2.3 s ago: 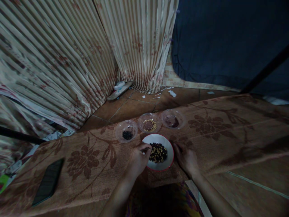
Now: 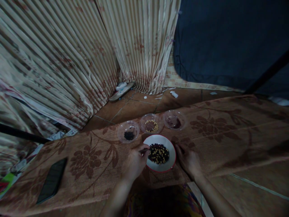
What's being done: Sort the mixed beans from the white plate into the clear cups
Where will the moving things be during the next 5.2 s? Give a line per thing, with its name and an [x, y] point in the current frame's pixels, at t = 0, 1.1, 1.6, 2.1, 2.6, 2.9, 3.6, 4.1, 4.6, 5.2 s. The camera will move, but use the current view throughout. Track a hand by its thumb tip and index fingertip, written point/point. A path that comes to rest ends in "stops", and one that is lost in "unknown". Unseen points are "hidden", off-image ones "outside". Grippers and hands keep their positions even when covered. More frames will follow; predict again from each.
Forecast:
metal tweezers: [145, 152] [144, 152] [141, 140] [140, 132] [147, 153] [147, 153] [148, 153] [148, 153] [146, 152] [140, 133]
left hand: [149, 151]/[152, 150] [149, 149]/[151, 149] [146, 138]/[148, 138] [144, 131]/[146, 130] [152, 152]/[156, 152] [151, 152]/[155, 151] [152, 152]/[155, 152] [151, 151]/[155, 152] [150, 150]/[153, 149] [144, 132]/[146, 131]

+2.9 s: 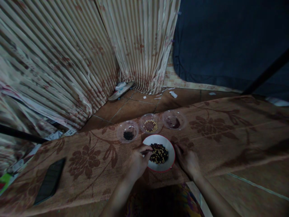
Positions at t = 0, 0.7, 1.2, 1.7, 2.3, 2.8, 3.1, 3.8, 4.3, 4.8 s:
metal tweezers: [146, 153] [147, 153] [147, 153] [145, 152] [139, 133] [151, 150] stops
left hand: [151, 152]/[154, 150] [151, 151]/[154, 151] [151, 151]/[154, 151] [149, 150]/[152, 149] [143, 132]/[146, 131] [154, 150]/[158, 149] stops

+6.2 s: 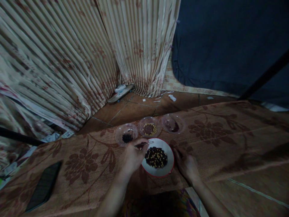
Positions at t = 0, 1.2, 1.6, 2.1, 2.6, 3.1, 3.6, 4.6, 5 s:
metal tweezers: [144, 145] [173, 178] [179, 158] [163, 173] [164, 170] [168, 172] [170, 172] [171, 158] [168, 158]
left hand: [148, 144]/[150, 144] [186, 198]/[177, 170] [147, 166]/[144, 160] [147, 168]/[148, 163] stops

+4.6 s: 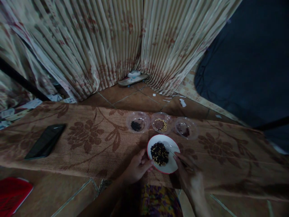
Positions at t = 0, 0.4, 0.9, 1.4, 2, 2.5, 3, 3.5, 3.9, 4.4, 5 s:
metal tweezers: [180, 159] [176, 158] [175, 157] [173, 158] [174, 158] [174, 159] [175, 160] [200, 154] [208, 145] [184, 158] [174, 156]
right hand: [177, 158]/[175, 155] [173, 156]/[171, 153] [172, 156]/[170, 152] [171, 156]/[168, 153] [171, 157]/[169, 154] [171, 157]/[169, 154] [171, 157]/[170, 155] [193, 150]/[190, 146] [204, 142]/[202, 139] [179, 158]/[177, 154] [172, 155]/[169, 151]

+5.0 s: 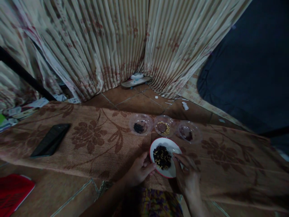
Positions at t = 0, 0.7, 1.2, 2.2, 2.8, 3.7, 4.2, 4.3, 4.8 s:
metal tweezers: [177, 160] [176, 160] [177, 160] [211, 153] [180, 161] stops
right hand: [175, 159]/[172, 155] [174, 158]/[171, 154] [175, 158]/[172, 155] [203, 151]/[200, 149] [177, 160]/[175, 157] [175, 158]/[173, 156] stops

